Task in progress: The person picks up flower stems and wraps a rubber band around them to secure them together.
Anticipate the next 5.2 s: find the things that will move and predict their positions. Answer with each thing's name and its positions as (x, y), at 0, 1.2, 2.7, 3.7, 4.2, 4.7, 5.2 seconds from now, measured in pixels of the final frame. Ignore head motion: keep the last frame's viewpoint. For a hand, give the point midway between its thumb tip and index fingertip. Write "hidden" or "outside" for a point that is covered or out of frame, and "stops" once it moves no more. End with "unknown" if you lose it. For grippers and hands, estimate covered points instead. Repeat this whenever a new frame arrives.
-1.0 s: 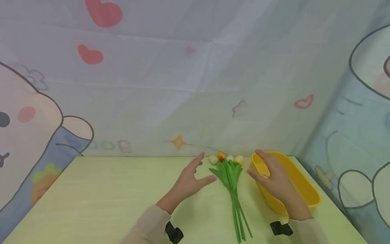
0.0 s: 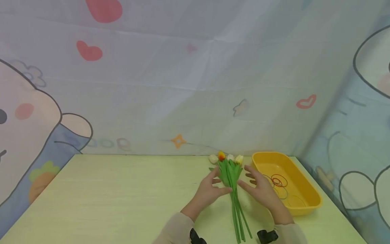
bunch of artificial tulips: (233, 188) (232, 188) (232, 188) (230, 181) (223, 170) (209, 163) (203, 162)
left hand: (222, 172) (228, 186) (230, 190) (228, 185) (222, 176) (212, 169) (208, 168)
right hand: (236, 170) (232, 183) (229, 187) (230, 178) (229, 177) (221, 187) (218, 190)

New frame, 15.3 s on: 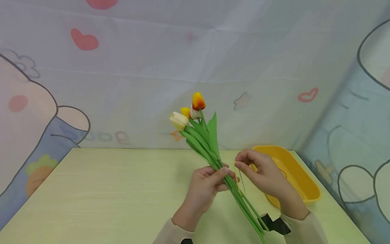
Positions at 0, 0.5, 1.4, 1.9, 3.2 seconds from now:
bunch of artificial tulips: (216, 163) (221, 166) (203, 161) (191, 152) (198, 156)
yellow rubber band: (240, 180) (237, 176) (237, 180) (215, 179) (231, 169)
left hand: (227, 166) (231, 171) (208, 165) (196, 150) (209, 163)
right hand: (232, 162) (231, 157) (256, 164) (219, 182) (244, 156)

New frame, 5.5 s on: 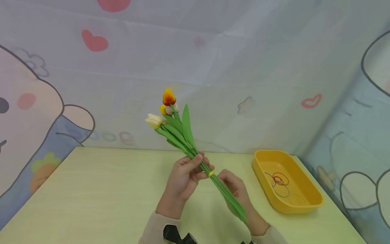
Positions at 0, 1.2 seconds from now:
bunch of artificial tulips: (193, 154) (204, 159)
yellow rubber band: (211, 174) (216, 186)
left hand: (202, 153) (212, 163)
right hand: (213, 178) (223, 177)

